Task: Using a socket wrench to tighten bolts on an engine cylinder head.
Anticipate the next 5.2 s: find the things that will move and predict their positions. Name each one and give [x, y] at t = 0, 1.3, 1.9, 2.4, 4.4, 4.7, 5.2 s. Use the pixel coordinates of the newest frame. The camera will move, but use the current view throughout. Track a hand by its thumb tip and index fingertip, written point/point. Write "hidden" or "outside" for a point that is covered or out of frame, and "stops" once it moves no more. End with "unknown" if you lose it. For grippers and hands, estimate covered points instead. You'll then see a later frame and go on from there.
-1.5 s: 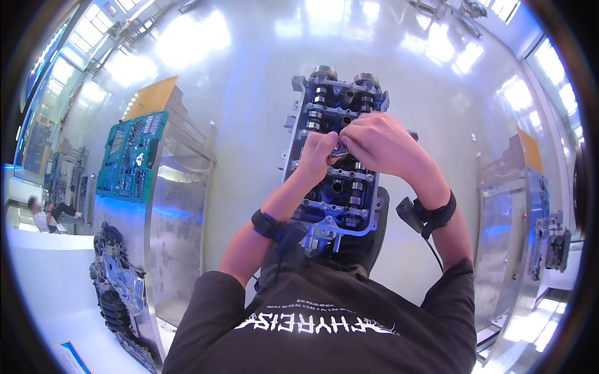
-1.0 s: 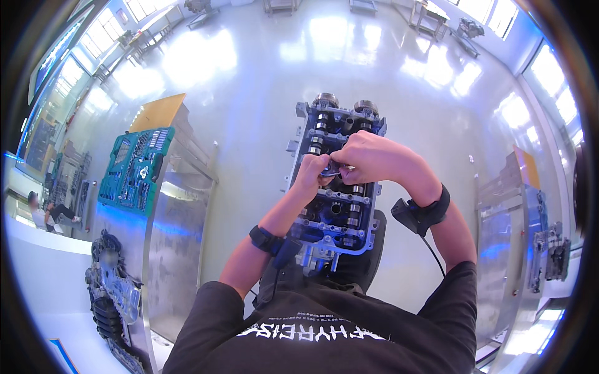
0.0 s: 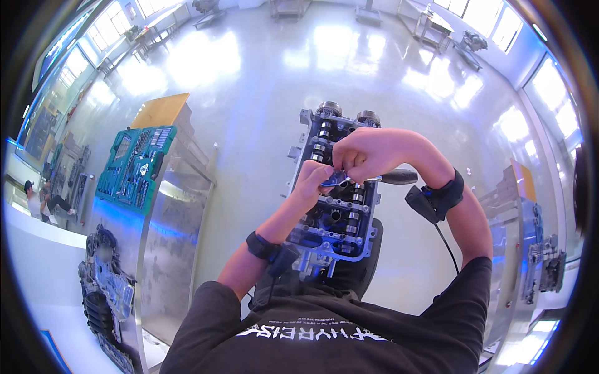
chrome ratchet socket wrench with black handle: [369, 177] [353, 171] [353, 163] [357, 157] [347, 181] [354, 176] [323, 141]
left hand: [326, 158]/[323, 182] [321, 153]/[310, 176] [319, 158]/[314, 180] [322, 150]/[315, 172] [325, 150]/[320, 167] [327, 148]/[324, 163] [327, 160]/[325, 180]
right hand: [353, 170]/[347, 167] [353, 173]/[357, 170] [354, 165]/[355, 162] [344, 168]/[345, 153] [367, 200]/[365, 183] [372, 190]/[369, 177] [319, 130]/[320, 125]

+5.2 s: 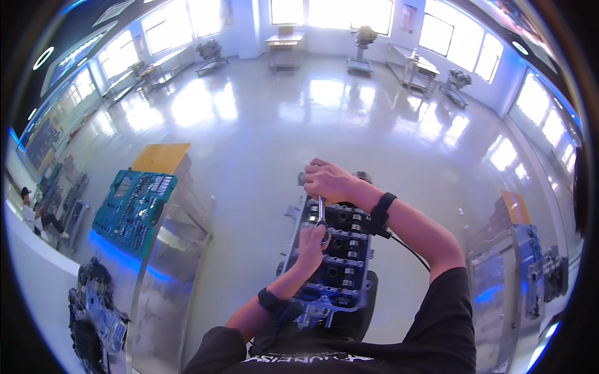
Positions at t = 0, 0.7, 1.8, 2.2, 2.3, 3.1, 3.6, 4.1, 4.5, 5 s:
chrome ratchet socket wrench with black handle: [321, 206] [295, 245] [286, 216] [300, 203] [293, 248] [344, 251] [307, 200] [321, 216] [327, 215] [321, 219]
left hand: [324, 223]/[323, 241] [334, 224]/[329, 228] [338, 226]/[331, 229] [341, 225]/[336, 230] [333, 222]/[331, 223] [338, 227]/[332, 231] [368, 215]/[354, 222] [371, 234]/[364, 239] [373, 246]/[369, 243] [366, 245]/[367, 237]
right hand: [317, 195]/[318, 190] [301, 253]/[289, 249] [306, 216]/[306, 214] [322, 214]/[319, 211] [307, 230]/[302, 226] [324, 226]/[326, 223] [392, 199]/[380, 186] [392, 220]/[379, 209] [365, 217]/[353, 206] [325, 231]/[328, 219]

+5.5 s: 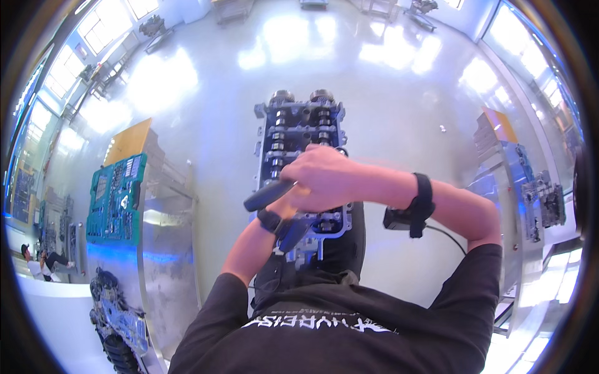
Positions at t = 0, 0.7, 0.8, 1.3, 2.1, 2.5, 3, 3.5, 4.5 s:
chrome ratchet socket wrench with black handle: [292, 183] [291, 181] [288, 183] [296, 179] [293, 186] [295, 195] [328, 190] [307, 123] [353, 133]
left hand: [330, 179]/[331, 168] [337, 172]/[336, 169] [338, 175]/[334, 169] [337, 158]/[339, 160] [336, 155]/[336, 169] [338, 165]/[338, 177] [306, 151]/[312, 164] [336, 159]/[323, 161] [347, 155]/[344, 160]
right hand: [299, 194]/[302, 180] [252, 213]/[280, 189] [255, 214]/[280, 190] [257, 216]/[280, 190] [240, 209]/[257, 205] [243, 219]/[259, 220] [359, 233]/[358, 226] [351, 123]/[342, 118] [336, 144]/[347, 144]

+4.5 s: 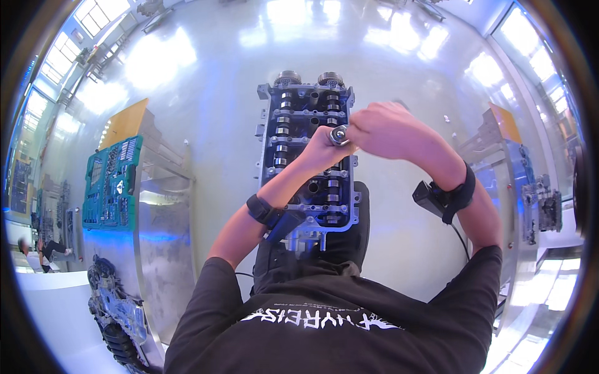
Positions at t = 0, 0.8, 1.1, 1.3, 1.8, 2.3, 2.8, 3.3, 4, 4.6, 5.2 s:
chrome ratchet socket wrench with black handle: [367, 122] [334, 107] [368, 124] [311, 176] [264, 97] [292, 138] [299, 147] [324, 153] [329, 152] [305, 139] [307, 175]
left hand: [357, 144]/[354, 149] [352, 151]/[350, 155] [349, 151]/[348, 151] [361, 149]/[359, 142] [344, 119]/[328, 129] [276, 165]/[261, 185] [264, 161]/[262, 181] [276, 136]/[289, 151] [284, 135]/[291, 155] [277, 148]/[274, 159] [295, 140]/[287, 151]
right hand: [350, 135]/[360, 135] [353, 133]/[353, 125] [348, 145]/[350, 138] [332, 149]/[332, 144] [371, 127]/[374, 124] [318, 140]/[303, 121] [285, 163]/[277, 150] [302, 154]/[304, 148] [304, 152]/[307, 145] [343, 143]/[353, 122] [325, 211]/[325, 186]

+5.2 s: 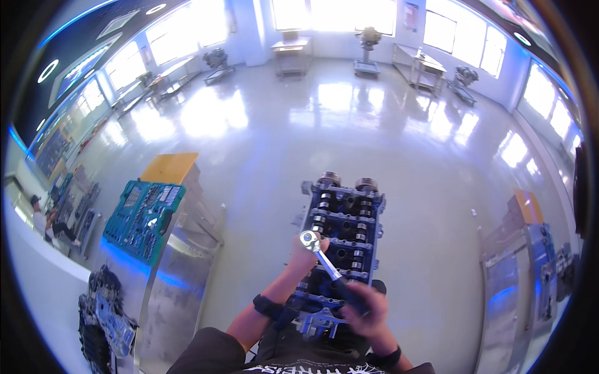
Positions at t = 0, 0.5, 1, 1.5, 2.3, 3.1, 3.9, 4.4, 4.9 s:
chrome ratchet socket wrench with black handle: [332, 272] [274, 269] [269, 264] [334, 263] [329, 256] [282, 275] [263, 245] [277, 222] [263, 244]
left hand: [328, 239]/[319, 248] [329, 239]/[329, 248] [313, 227]/[308, 250] [323, 238]/[326, 241] [306, 234]/[310, 239] [307, 247]/[308, 255] [312, 241]/[313, 247] [317, 240]/[315, 245] [315, 238]/[310, 253]
right hand: [342, 304]/[345, 284] [254, 302]/[242, 270] [258, 308]/[251, 289] [369, 298]/[358, 283] [314, 257]/[312, 248] [297, 258]/[283, 249] [277, 249]/[276, 247] [282, 229]/[283, 226] [282, 250]/[274, 246]

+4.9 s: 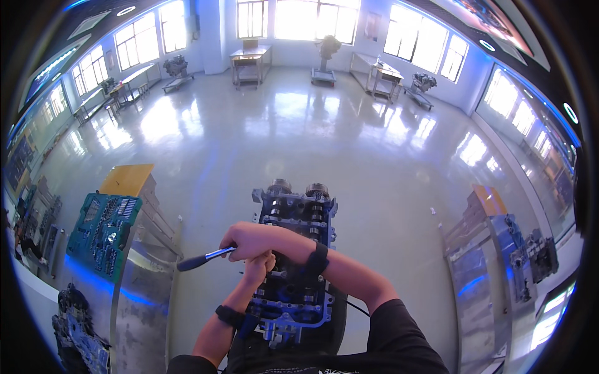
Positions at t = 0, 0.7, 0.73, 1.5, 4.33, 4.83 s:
chrome ratchet socket wrench with black handle: [218, 253] [225, 268] [225, 264] [276, 215] [232, 289] [255, 223]
left hand: [269, 244]/[266, 260] [276, 247]/[277, 243] [276, 247]/[277, 242] [283, 247]/[282, 260] unknown
right hand: [236, 258]/[229, 254] [242, 266]/[239, 265] [240, 264]/[238, 262] [256, 228]/[263, 223] [255, 283]/[241, 273] [258, 240]/[264, 227]

